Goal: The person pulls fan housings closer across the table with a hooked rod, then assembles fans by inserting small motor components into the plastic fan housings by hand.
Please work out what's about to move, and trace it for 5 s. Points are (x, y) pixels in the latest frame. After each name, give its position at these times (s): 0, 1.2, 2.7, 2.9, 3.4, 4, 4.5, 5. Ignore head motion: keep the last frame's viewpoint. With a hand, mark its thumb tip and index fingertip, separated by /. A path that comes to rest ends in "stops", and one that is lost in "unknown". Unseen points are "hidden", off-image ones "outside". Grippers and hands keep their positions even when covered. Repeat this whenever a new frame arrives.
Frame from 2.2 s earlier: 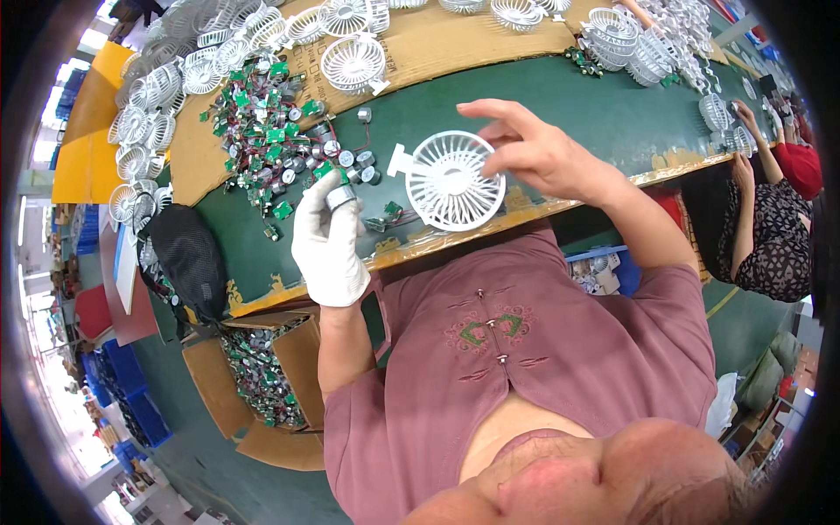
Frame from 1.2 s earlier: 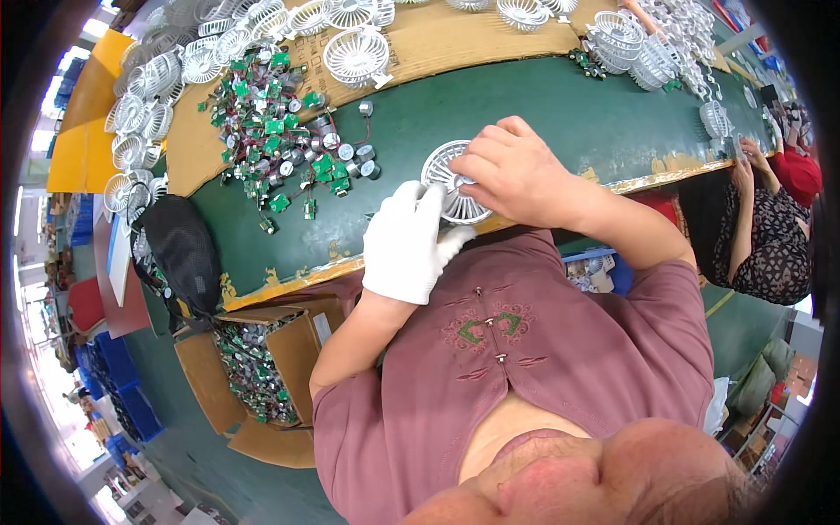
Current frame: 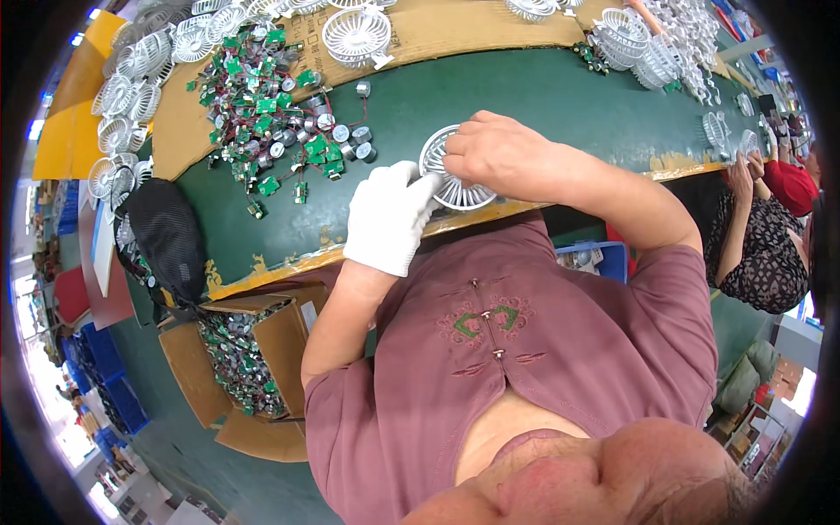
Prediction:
white plastic fan housing: (458, 168) (454, 180) (454, 180) (454, 180) hidden hidden hidden (487, 157)
white plastic fan housing: (532, 5) (523, 6) (468, 162) (471, 162) (455, 151) (456, 164) (459, 160) (510, 139)
small motor with green circuit board: hidden (358, 91) (289, 27) (311, 113) (460, 167) (452, 164) hidden hidden
left hand: (430, 202)/(435, 179) (369, 96)/(352, 89) (300, 16)/(279, 15) (325, 114)/(305, 97) (453, 206)/(443, 165) (432, 197)/(430, 176) (431, 201)/(427, 156) (493, 184)/(452, 103)
right hand: (467, 184)/(468, 170) (519, 27)/(523, 27) (475, 129)/(457, 133) (475, 130)/(458, 128) (460, 184)/(450, 158) (464, 178)/(467, 162) (472, 178)/(475, 126) (498, 186)/(537, 119)

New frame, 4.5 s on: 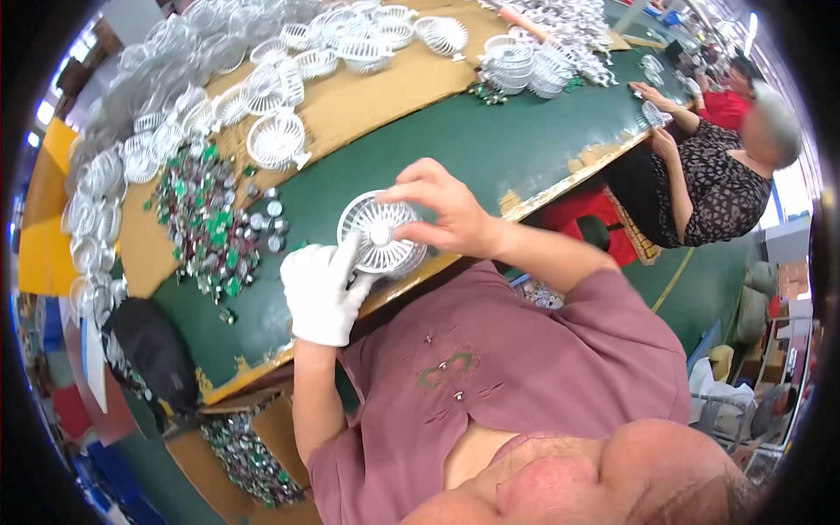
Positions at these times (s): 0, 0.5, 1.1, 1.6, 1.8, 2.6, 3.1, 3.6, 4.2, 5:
white plastic fan housing: hidden (417, 220) (590, 103) hidden hidden hidden hidden hidden hidden hidden
white plastic fan housing: (379, 234) (426, 199) (595, 91) (600, 95) (600, 95) hidden hidden hidden hidden hidden
hooked rod with pink handle: (514, 17) (514, 17) (514, 17) (514, 17) (518, 11) outside outside (284, 1) (457, 118) outside
white plastic fan housing: hidden hidden hidden hidden hidden hidden hidden hidden (416, 123) (449, 163)
white plastic fan housing: (276, 140) (276, 140) (276, 140) (276, 140) (276, 140) (276, 140) (276, 140) (276, 140) (338, 211) (359, 225)
heap of white fan housings: (243, 39) (243, 39) (243, 39) (243, 39) (243, 39) (243, 39) (243, 39) (228, 59) (295, 74) (299, 85)
left hand: (374, 274)/(359, 235) (426, 242)/(372, 181) (419, 242)/(404, 210) (404, 220)/(394, 201) (398, 219)/(394, 208) (402, 220)/(402, 209) (203, 87)/(180, 82) (152, 108)/(136, 132) (228, 127)/(233, 114) (207, 73)/(178, 74)
right hand: (398, 245)/(388, 199) (434, 242)/(451, 171) (591, 122)/(603, 116) (559, 64)/(564, 49) (549, 41)/(553, 31) (537, 12)/(538, 5) outside (314, 5)/(317, 4) (487, 152)/(483, 124) outside

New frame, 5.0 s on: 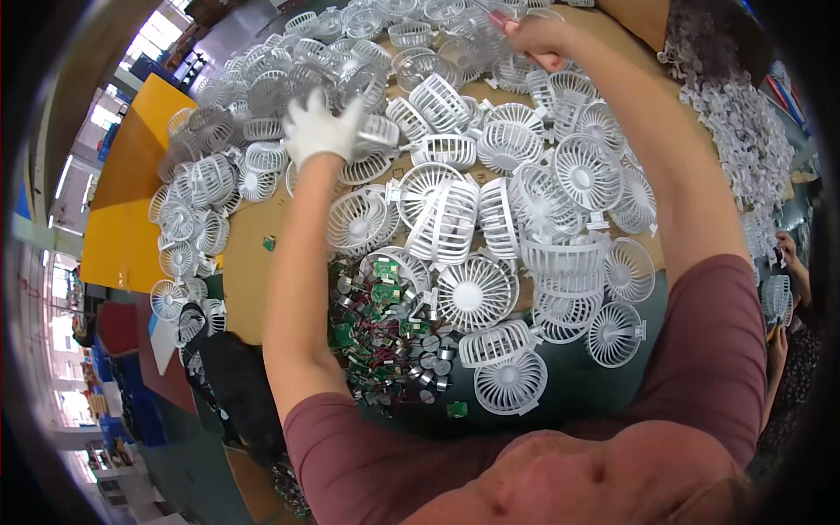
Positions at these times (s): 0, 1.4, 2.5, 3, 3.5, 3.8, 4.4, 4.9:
hooked rod with pink handle: (500, 20) (463, 67) (527, 61) (678, 247) (675, 148) (657, 121) (679, 157) (679, 157)
white plastic fan housing: (511, 381) (511, 381) (511, 381) (511, 381) (511, 381) (511, 381) (511, 381) (541, 332)
heap of white fan housings: (499, 210) (499, 210) (500, 198) (519, 217) (532, 232) (532, 232) (532, 232) (546, 247)
left hand: (349, 110)/(306, 96) (242, 164)/(233, 175) (398, 114)/(371, 94) (383, 138)/(373, 112) (496, 270)/(529, 238) unknown
right hand: (509, 39)/(518, 44) (533, 108)/(498, 80) (579, 95)/(555, 64) (690, 297)/(696, 248) (673, 189)/(678, 152) (643, 156)/(652, 126) (624, 392)/(632, 379) (612, 383)/(620, 376)

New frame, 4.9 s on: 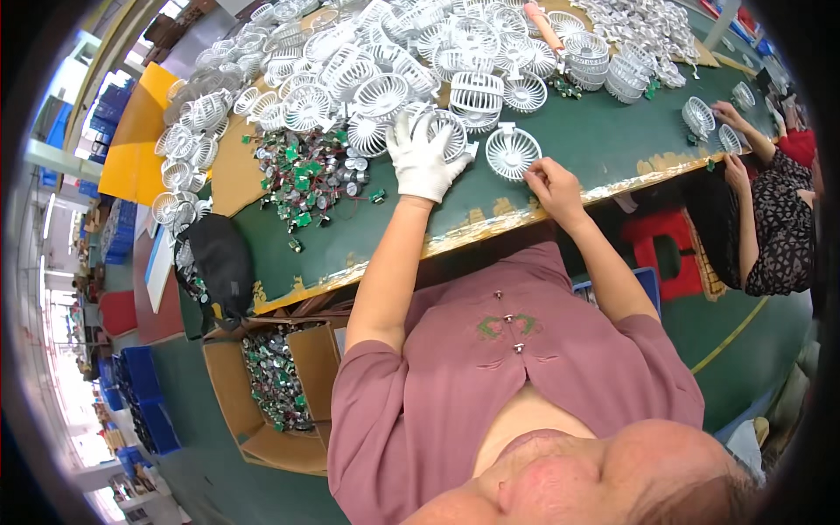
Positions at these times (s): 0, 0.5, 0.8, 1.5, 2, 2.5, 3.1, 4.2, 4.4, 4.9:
white plastic fan housing: (512, 152) (511, 167) (508, 171) (506, 182) (461, 190) (445, 202) (455, 189) (455, 189) (458, 193) (465, 201)
small motor with green circuit board: hidden hidden hidden hidden (353, 172) (266, 165) (278, 194) (441, 230) (465, 196) (465, 204)
left hand: (468, 159)/(450, 129) (468, 159)/(451, 134) (469, 158)/(451, 131) (423, 149)/(397, 126) (371, 181)/(357, 182) (262, 167)/(253, 164) (295, 199)/(269, 186) (458, 231)/(458, 229) (456, 228)/(435, 199) (446, 227)/(446, 212)
right hand: (524, 175)/(532, 172) (528, 174)/(535, 175) (528, 175)/(533, 174) (529, 175)/(522, 169) (482, 173)/(469, 171) (458, 185)/(444, 182) (473, 169)/(447, 158) (460, 243)/(433, 206) (468, 207)/(458, 187) (472, 213)/(470, 199)

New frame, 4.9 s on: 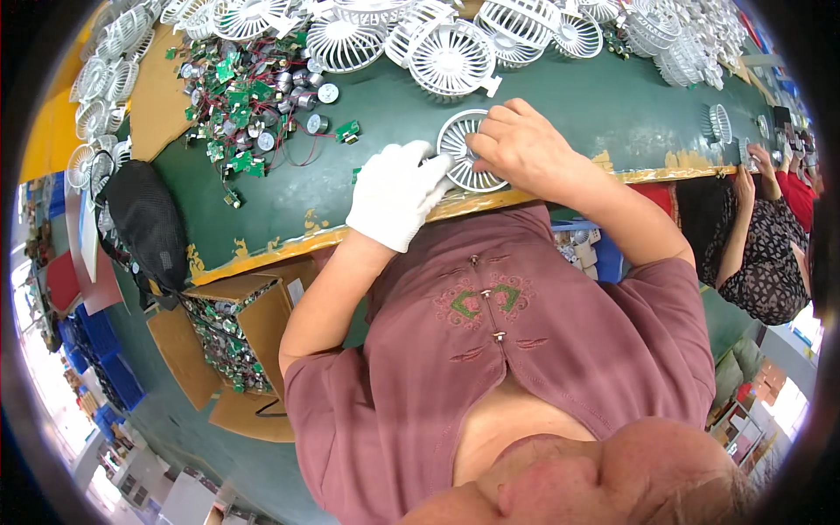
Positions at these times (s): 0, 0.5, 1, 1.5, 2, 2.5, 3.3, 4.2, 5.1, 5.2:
white plastic fan housing: (475, 151) (543, 132) (625, 94) stops
white plastic fan housing: (451, 59) (451, 59) (452, 59) (456, 176) (473, 166) (472, 171) (469, 172) (475, 180) hidden hidden
white plastic fan housing: hidden hidden hidden (463, 86) (463, 86) (463, 86) (463, 86) (487, 129) (474, 172) (475, 173)
small motor with green circuit board: hidden hidden (318, 121) (247, 92) (433, 191) (471, 173) hidden hidden hidden hidden
small motor with green circuit board: hidden hidden hidden hidden hidden hidden hidden (173, 126) (359, 174) (393, 191)
left hand: (445, 182)/(446, 161) (371, 142)/(360, 123) (328, 122)/(313, 111) (226, 129)/(223, 87) (440, 192)/(422, 147) (450, 210)/(444, 177) (406, 187)/(404, 162) (150, 125)/(151, 111) (349, 178)/(350, 150) (386, 189)/(378, 147)
right hand: (480, 167)/(482, 151) (543, 143)/(546, 128) (457, 101)/(460, 85) (492, 188)/(495, 171) (466, 213)/(451, 167) (480, 180)/(474, 160) (466, 190)/(458, 167) (529, 166)/(526, 142) (494, 141)/(478, 132) (497, 149)/(479, 134)

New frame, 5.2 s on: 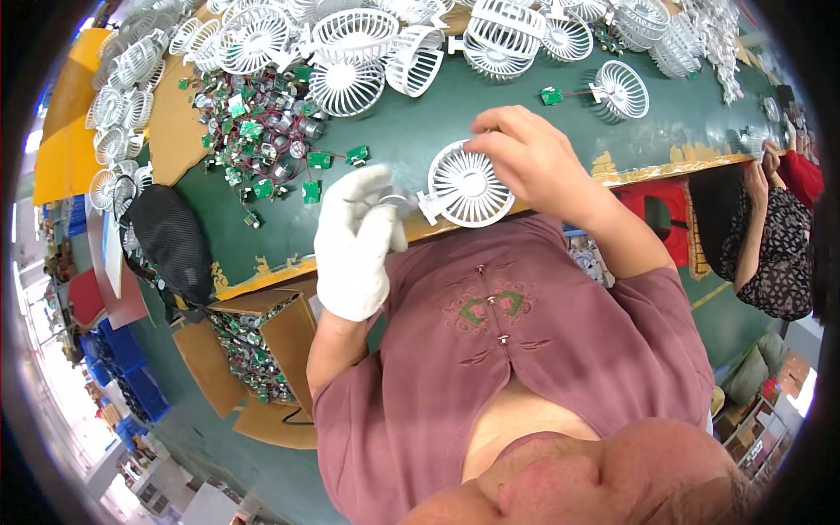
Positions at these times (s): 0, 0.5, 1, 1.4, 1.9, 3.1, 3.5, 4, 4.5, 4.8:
white plastic fan housing: (499, 55) (499, 55) (499, 55) (499, 55) (499, 55) (499, 55) (478, 52) (475, 181) stops
small motor with green circuit board: (394, 206) (473, 180) hidden hidden hidden hidden hidden hidden hidden hidden
small motor with green circuit board: hidden hidden hidden hidden hidden (266, 187) (346, 185) (383, 197) (472, 213) (489, 161)
left hand: (387, 205)/(378, 167) (469, 227)/(448, 171) (443, 221)/(447, 193) (439, 221)/(445, 195) (344, 195)/(331, 175) (214, 238)/(252, 197) (258, 227)/(316, 208) (320, 258)/(370, 227) (413, 282)/(445, 261) (461, 237)/(448, 180)
right hand: (492, 159)/(472, 147) (480, 194)/(476, 175) (473, 200)/(483, 184) (478, 200)/(467, 180) (495, 160)/(482, 129) (508, 92)/(509, 77) (522, 46)/(530, 71) (500, 237)/(508, 216) (467, 233)/(442, 208) (477, 182)/(468, 154)

